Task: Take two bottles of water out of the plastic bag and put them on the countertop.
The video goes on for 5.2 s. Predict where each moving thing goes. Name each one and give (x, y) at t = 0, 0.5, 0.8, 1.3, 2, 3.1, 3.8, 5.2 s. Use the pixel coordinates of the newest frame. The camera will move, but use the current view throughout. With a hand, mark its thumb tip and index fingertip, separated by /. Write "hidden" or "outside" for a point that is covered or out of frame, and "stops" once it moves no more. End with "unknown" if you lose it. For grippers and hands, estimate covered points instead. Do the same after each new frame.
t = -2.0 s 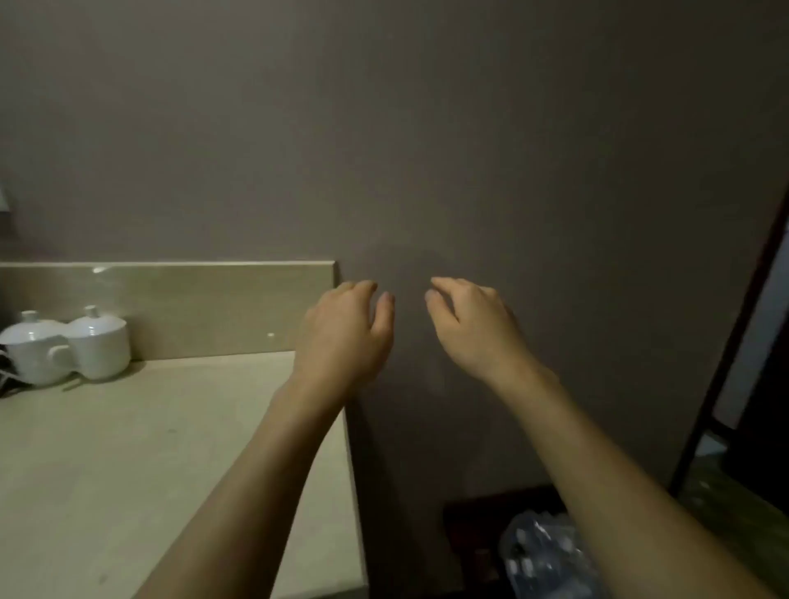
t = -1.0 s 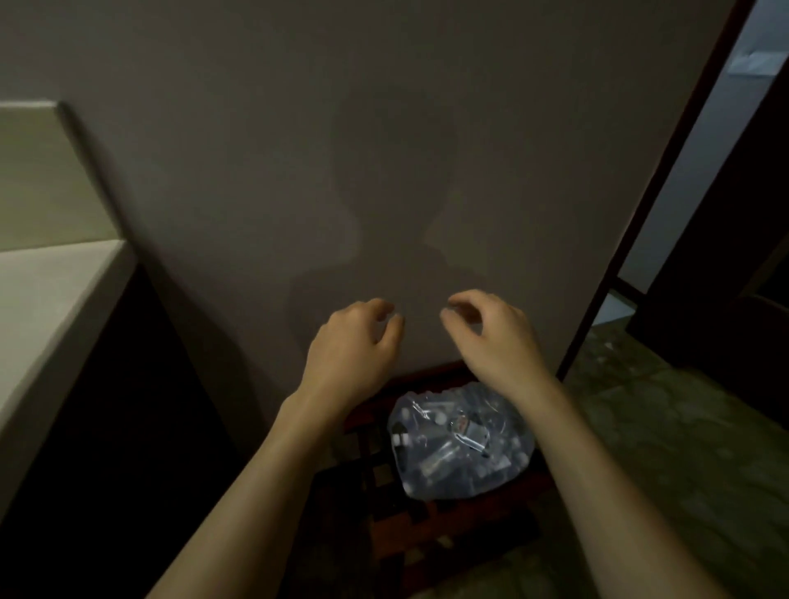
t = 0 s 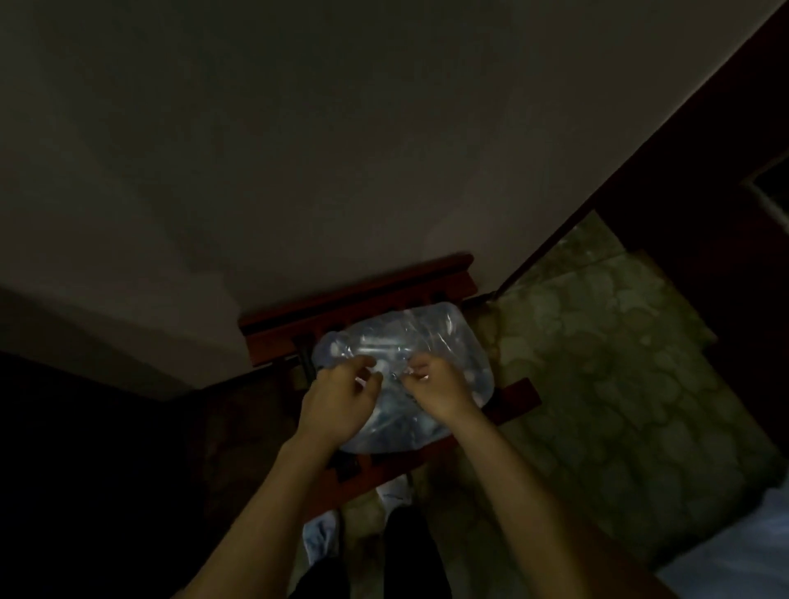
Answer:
clear water bottle with white cap: hidden hidden hidden (399, 381) (371, 345) (369, 391) (374, 351) hidden
left hand: (380, 369)/(375, 357) (399, 379)/(392, 377) (401, 374)/(399, 375) (396, 373)/(386, 371) (397, 353)/(370, 349) (382, 380)/(352, 384) (394, 345)/(359, 352) unknown
right hand: (397, 373)/(402, 364) (409, 378)/(407, 367) (407, 380)/(412, 357) (412, 403)/(411, 364) (381, 328)/(388, 331) (387, 402)/(397, 403) (406, 363)/(414, 331) unknown

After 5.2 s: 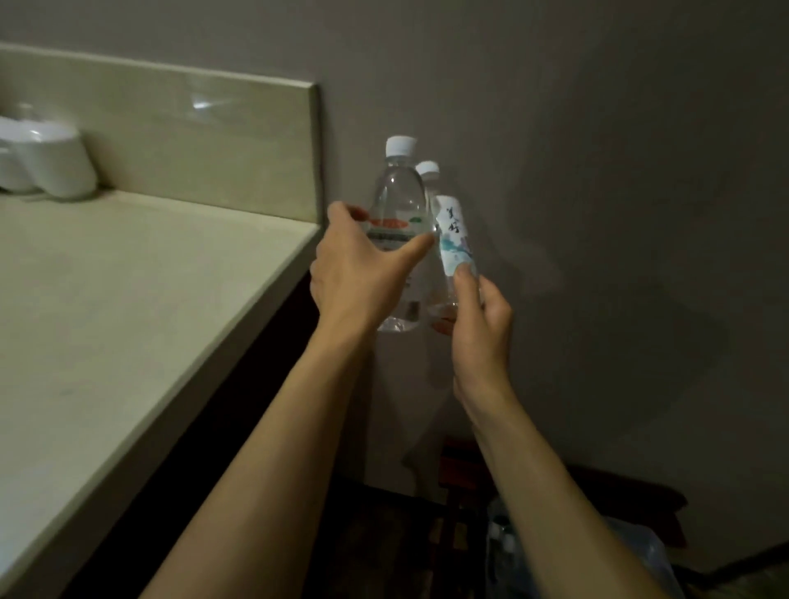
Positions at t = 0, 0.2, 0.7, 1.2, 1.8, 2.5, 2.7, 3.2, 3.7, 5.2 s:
clear water bottle with white cap: (398, 232) (337, 206) (137, 172) (52, 174) (70, 167) (64, 158) (49, 153) (70, 154) (70, 152) (87, 143)
clear water bottle with white cap: (444, 241) (394, 206) (212, 165) (125, 168) (129, 176) (118, 167) (117, 165) (125, 165) (116, 158) (128, 147)
left hand: (439, 229)/(370, 211) (383, 204)/(308, 178) (165, 188)/(110, 126) (85, 193)/(42, 148) (92, 177)/(72, 144) (78, 172)/(90, 142) (66, 174)/(91, 141) (92, 188)/(97, 163) (92, 187)/(90, 164) (100, 175)/(93, 184)
right hand: (460, 268)/(445, 265) (392, 253)/(392, 248) (178, 246)/(216, 209) (106, 222)/(149, 191) (108, 202)/(146, 182) (94, 189)/(144, 175) (93, 190)/(145, 174) (103, 206)/(156, 190) (95, 196)/(145, 195) (118, 184)/(152, 182)

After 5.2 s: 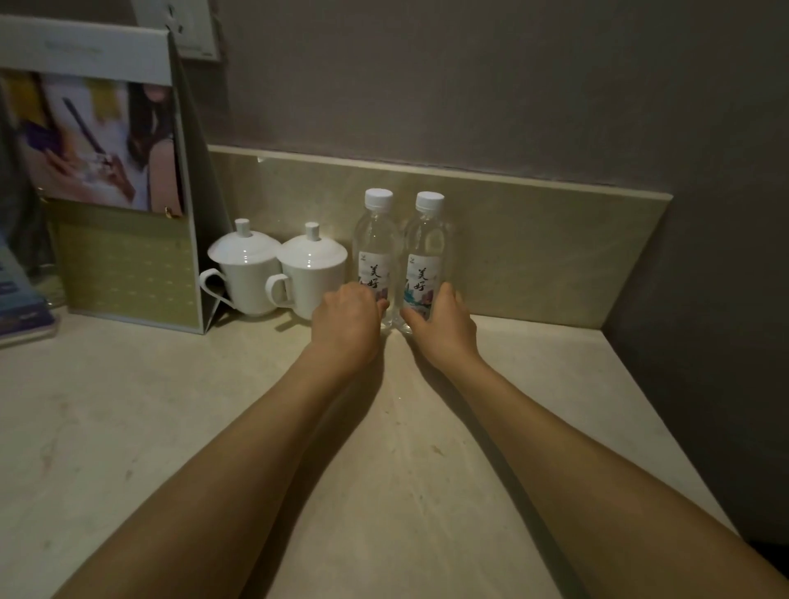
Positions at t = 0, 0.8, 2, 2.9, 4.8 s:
left hand: (381, 295)/(361, 302) (373, 291)/(360, 296) (401, 290)/(373, 297) outside outside
right hand: (403, 304)/(430, 296) (397, 298)/(424, 292) (404, 299)/(436, 295) outside outside

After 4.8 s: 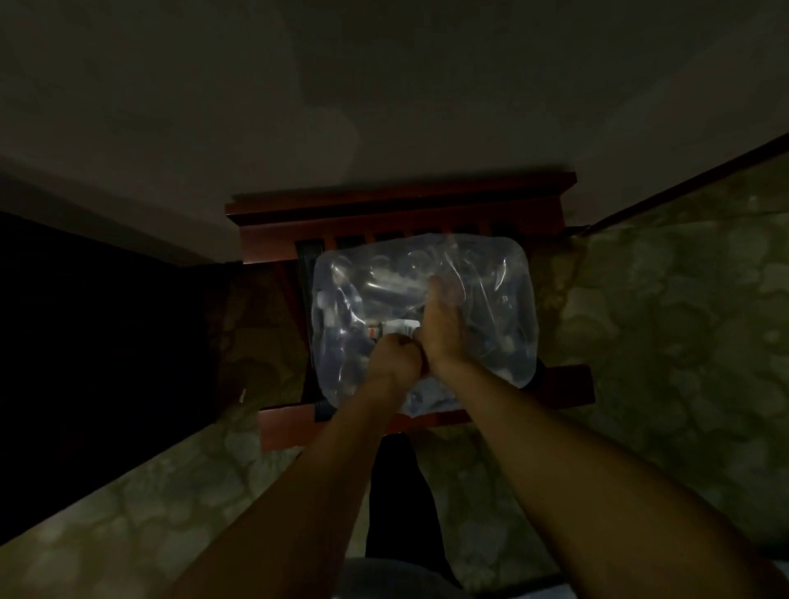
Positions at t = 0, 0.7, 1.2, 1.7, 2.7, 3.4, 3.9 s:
clear water bottle with white cap: hidden (464, 338) (506, 312) (539, 285) (321, 253) hidden hidden
clear water bottle with white cap: hidden (390, 334) (404, 330) (417, 326) (235, 381) hidden hidden
right hand: (410, 289)/(423, 287) (449, 320)/(468, 345) (515, 273)/(521, 298) (561, 250)/(554, 287) (338, 216)/(345, 282) unknown

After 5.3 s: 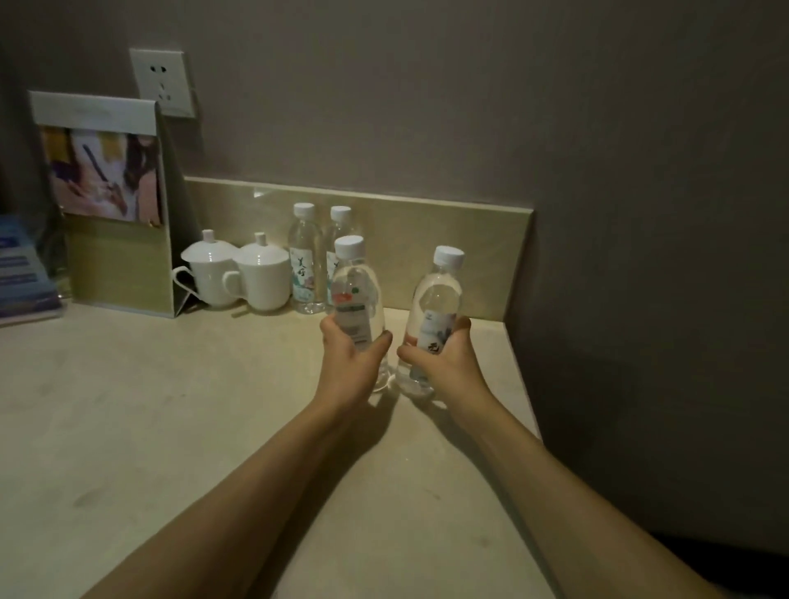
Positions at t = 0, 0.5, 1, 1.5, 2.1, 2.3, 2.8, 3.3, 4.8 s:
clear water bottle with white cap: (432, 321) (412, 314) (414, 312) (423, 305) (422, 300) (419, 299) (417, 291) (414, 284) (412, 268)
clear water bottle with white cap: (357, 312) (364, 296) (361, 297) (367, 295) (367, 291) (368, 290) (369, 283) (368, 277) (370, 261)
left hand: (389, 331)/(354, 308) (369, 322)/(355, 295) (375, 326)/(373, 303) (383, 326)/(380, 300) (392, 320)/(362, 303) (391, 324)/(362, 300) (382, 325)/(364, 310) (379, 319)/(361, 307) (377, 299)/(360, 288)
right hand: (397, 344)/(434, 315) (379, 342)/(412, 309) (378, 342)/(404, 319) (393, 335)/(423, 311) (395, 338)/(431, 319) (393, 338)/(427, 321) (394, 333)/(425, 319) (393, 325)/(423, 312) (391, 304)/(418, 295)

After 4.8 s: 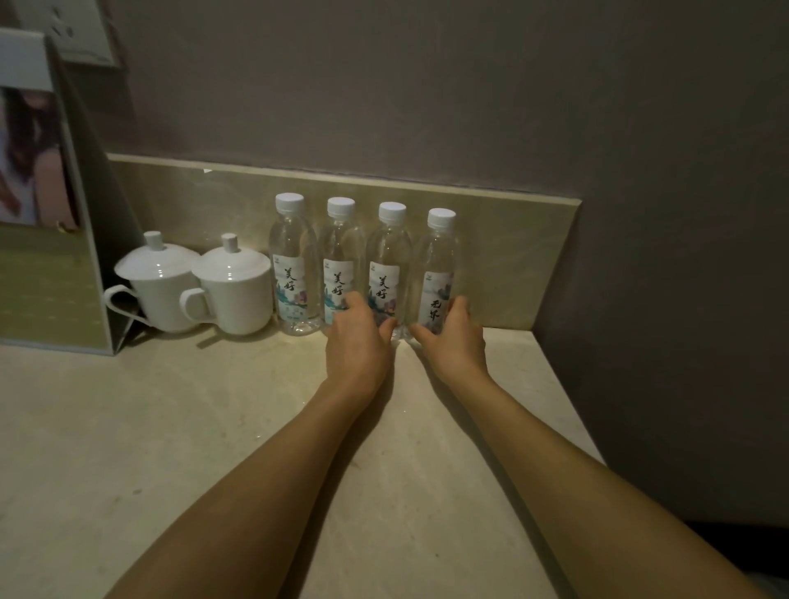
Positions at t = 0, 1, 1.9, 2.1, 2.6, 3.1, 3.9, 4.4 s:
clear water bottle with white cap: (434, 275) (435, 273) (436, 273) (436, 275) (437, 292) (437, 292) hidden hidden
clear water bottle with white cap: (387, 272) (389, 271) (389, 270) (389, 271) (435, 296) hidden hidden hidden
left hand: (391, 316)/(368, 303) (396, 317)/(371, 305) (400, 317)/(375, 309) (400, 317)/(380, 314) (529, 349)/(522, 367) outside outside outside
right hand: (409, 322)/(440, 307) (411, 317)/(445, 303) (411, 319)/(445, 302) (423, 323)/(454, 309) (564, 360)/(566, 365) outside outside outside

